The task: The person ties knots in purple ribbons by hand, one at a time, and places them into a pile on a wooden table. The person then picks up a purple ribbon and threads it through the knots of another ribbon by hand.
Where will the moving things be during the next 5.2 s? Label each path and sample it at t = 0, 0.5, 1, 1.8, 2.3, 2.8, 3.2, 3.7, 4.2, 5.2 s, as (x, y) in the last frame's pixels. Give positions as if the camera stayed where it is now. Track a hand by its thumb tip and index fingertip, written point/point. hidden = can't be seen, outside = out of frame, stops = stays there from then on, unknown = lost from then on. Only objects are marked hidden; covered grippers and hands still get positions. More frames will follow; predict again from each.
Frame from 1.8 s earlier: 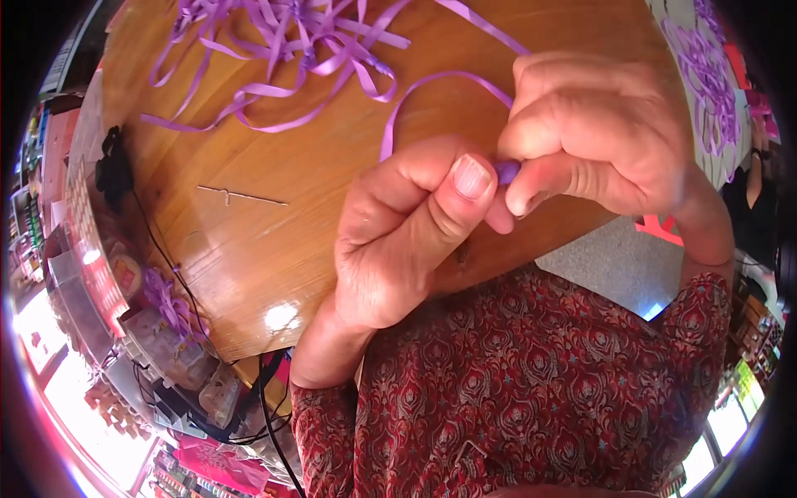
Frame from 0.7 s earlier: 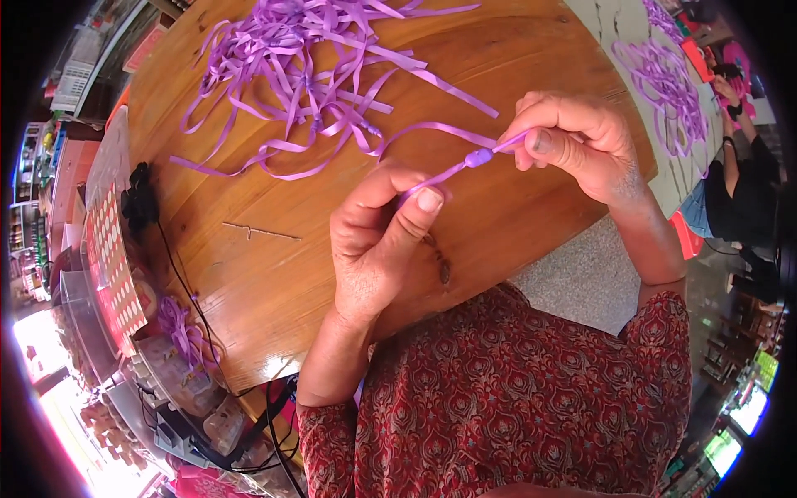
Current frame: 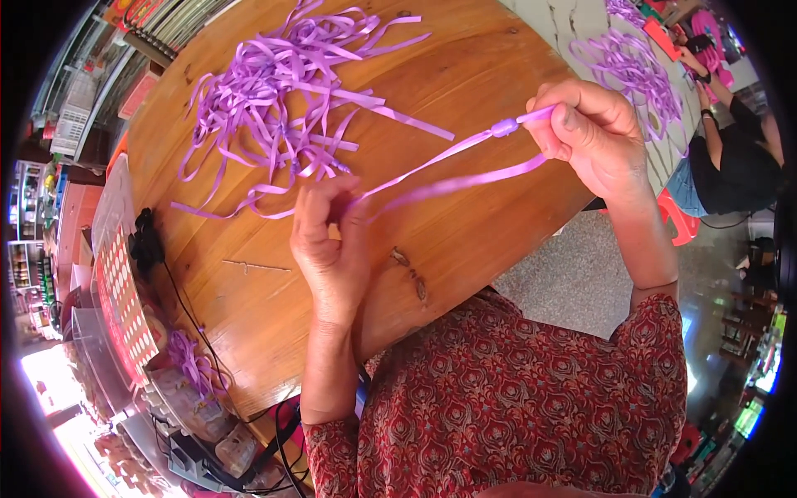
purple ribbon with clasp: (502, 128) (616, 115) hidden hidden hidden hidden hidden hidden hidden hidden
purple ribbon with clasp: hidden hidden hidden (322, 137) (317, 180) (356, 130) (402, 148) (395, 171) (389, 179) (376, 179)
left hand: (362, 200)/(352, 187) (402, 211)/(384, 182) (415, 202)/(408, 191) (461, 232)/(429, 241) (335, 194)/(257, 155) (283, 181)/(297, 184) (321, 175)/(280, 140) (373, 189)/(370, 188) (352, 180)/(349, 181) (383, 183)/(378, 170)
right hand: (558, 112)/(529, 118) (680, 22)/(665, 15) (607, 5)/outside (342, 150)/(331, 141) (344, 186)/(330, 184) (468, 87)/(460, 88) (460, 127)/(447, 126) (430, 158)/(411, 145) (438, 180)/(425, 167) (393, 177)/(379, 157)

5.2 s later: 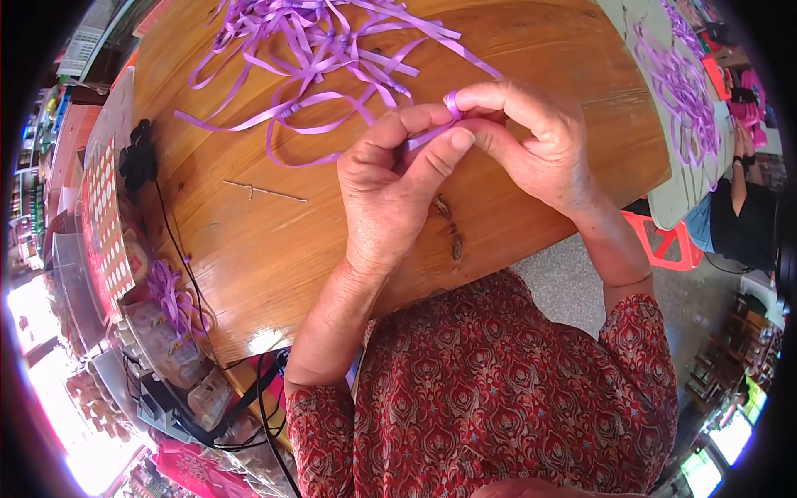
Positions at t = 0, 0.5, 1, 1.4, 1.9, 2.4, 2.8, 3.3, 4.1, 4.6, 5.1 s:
purple ribbon with clasp: (446, 122) (441, 123) (449, 126) (405, 143) (444, 131) (436, 120) (433, 115) (438, 114) (448, 123) (466, 125) (458, 127)
left hand: (455, 129)/(451, 112) (433, 131)/(434, 123) (439, 134)/(438, 124) (435, 134)/(438, 129) (441, 131)/(442, 125) (438, 125)/(434, 121) (436, 124)/(431, 117) (426, 124)/(434, 108) (442, 140)/(441, 121) (447, 144)/(440, 124) (433, 145)/(426, 130)
right hand: (462, 125)/(457, 99) (460, 133)/(447, 110) (464, 131)/(445, 105) (473, 149)/(444, 122) (469, 130)/(462, 98) (458, 133)/(457, 120) (453, 123)/(451, 115) (459, 113)/(445, 116) (467, 130)/(464, 118) (483, 108)/(477, 102) (491, 102)/(482, 93)

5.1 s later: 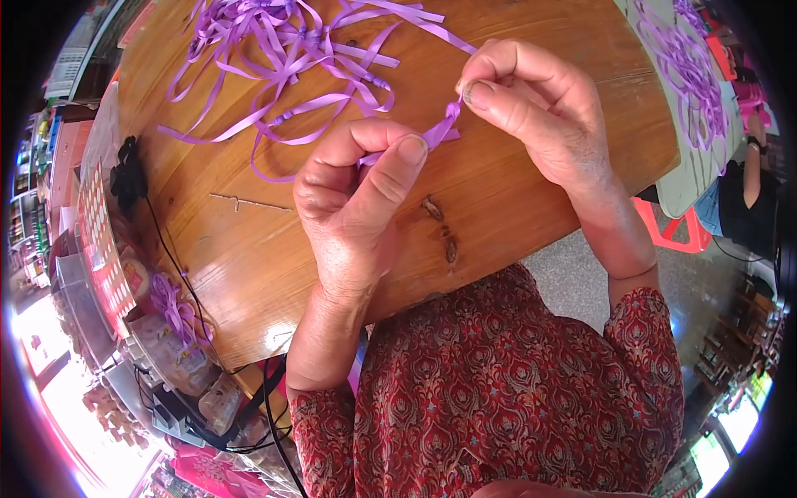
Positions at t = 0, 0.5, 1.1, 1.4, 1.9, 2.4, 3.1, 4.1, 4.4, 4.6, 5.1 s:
purple ribbon with clasp: (441, 129) (440, 142) (446, 133) (437, 119) (327, 213) (359, 162) (454, 127) (294, 184) (457, 131) (456, 133) (452, 142)
left hand: (412, 153)/(404, 136) (423, 150)/(416, 141) (418, 139)/(414, 137) (400, 140)/(388, 126) (112, 296)/(144, 292) (133, 237)/(150, 240) (415, 136)/(424, 123) (433, 138)/(436, 134) (432, 144)/(434, 136) (428, 143)/(427, 130) (426, 140)/(426, 127)
right hand: (478, 97)/(467, 87) (466, 167)/(449, 110) (491, 135)/(497, 115) (468, 149)/(447, 74) (410, 208)/(381, 184) (505, 129)/(491, 109) (490, 121)/(471, 99) (521, 124)/(511, 83) (498, 136)/(474, 90) (497, 150)/(472, 110) (492, 164)/(482, 148)

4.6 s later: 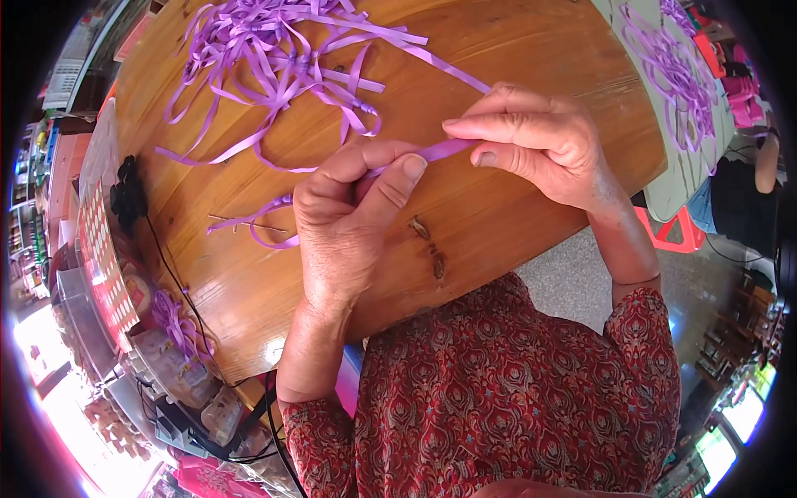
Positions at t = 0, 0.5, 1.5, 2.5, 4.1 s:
purple ribbon with clasp: (438, 151) (436, 159) (417, 140) (293, 206) (410, 156)
left hand: (413, 161)/(412, 149) (411, 158)/(411, 146) (429, 158)/(421, 137) (416, 168)/(412, 159) (404, 181)/(404, 152)
right hand: (478, 164)/(453, 128) (475, 178)/(464, 163) (443, 156)/(424, 132) (461, 183)/(424, 149) (440, 159)/(432, 149)

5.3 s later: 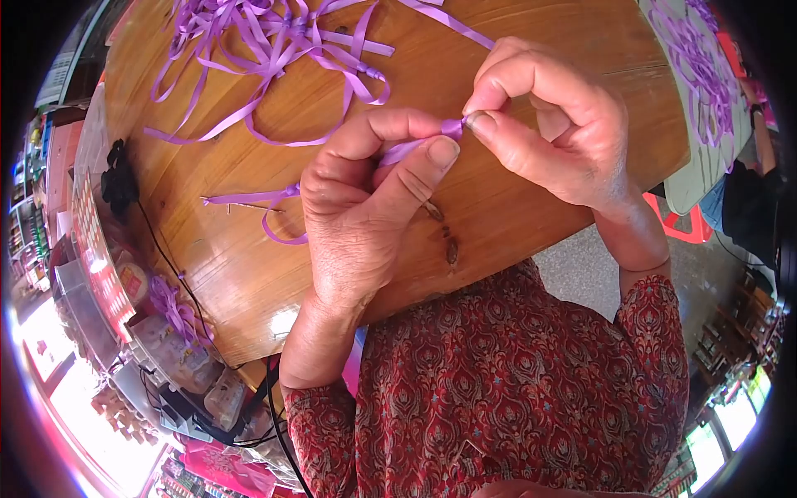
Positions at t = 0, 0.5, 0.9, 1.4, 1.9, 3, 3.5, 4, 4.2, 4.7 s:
purple ribbon with clasp: (448, 128) (450, 128) (389, 162) (395, 159) (447, 124) (359, 195) (371, 187) (363, 191) (363, 133) (371, 123)
left hand: (445, 151)/(434, 122) (438, 150)/(432, 127) (437, 147)/(437, 123) (432, 152)/(433, 145) (448, 146)/(440, 135) (305, 190)/(328, 161) (369, 204)/(352, 179) (324, 211)/(312, 207) (216, 245)/(206, 246) (163, 288)/(164, 286)
right hand: (486, 118)/(488, 111) (485, 118)/(486, 108) (467, 174)/(436, 111) (487, 140)/(482, 119) (617, 47)/(606, 26) (388, 204)/(359, 160) (395, 194)/(378, 172) (448, 156)/(425, 141) (597, 65)/(580, 42) (693, 57)/(685, 41)

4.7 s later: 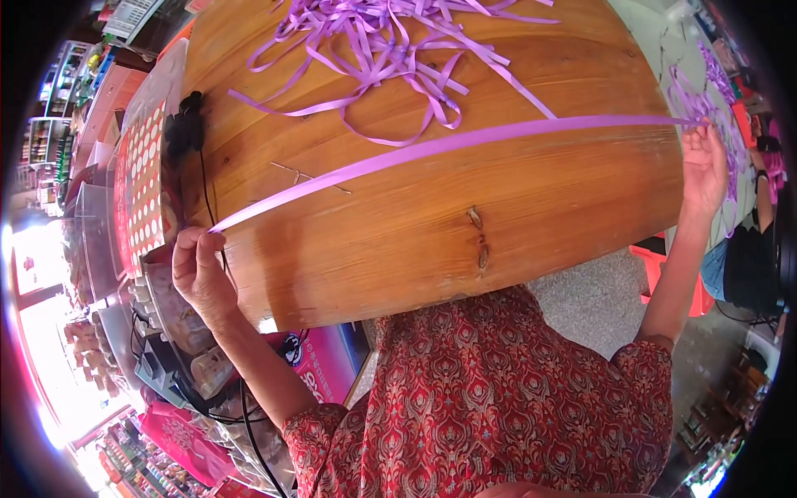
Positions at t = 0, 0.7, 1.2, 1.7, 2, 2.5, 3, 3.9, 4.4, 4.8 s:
purple ribbon with clasp: (455, 142) (466, 168) (435, 179) (446, 176) (446, 203) (442, 185) (434, 173) (436, 192) (432, 198) (439, 181)
left hand: (204, 234)/(205, 233) (276, 172)/(279, 146) (397, 190)/(395, 164) (437, 213)/(442, 196) (437, 210)/(438, 207) (441, 202)/(437, 183) (437, 192)/(429, 170) (447, 210)/(440, 179) (450, 197)/(437, 152) (424, 189)/(428, 175)
right hand: (712, 133)/(707, 118) (675, 109)/(673, 68) (462, 190)/(444, 134) (454, 225)/(437, 188) (452, 222)/(452, 189) (451, 197)/(432, 160) (473, 183)/(470, 145) (466, 206)/(461, 167) (462, 175)/(449, 171) (474, 174)/(465, 153)

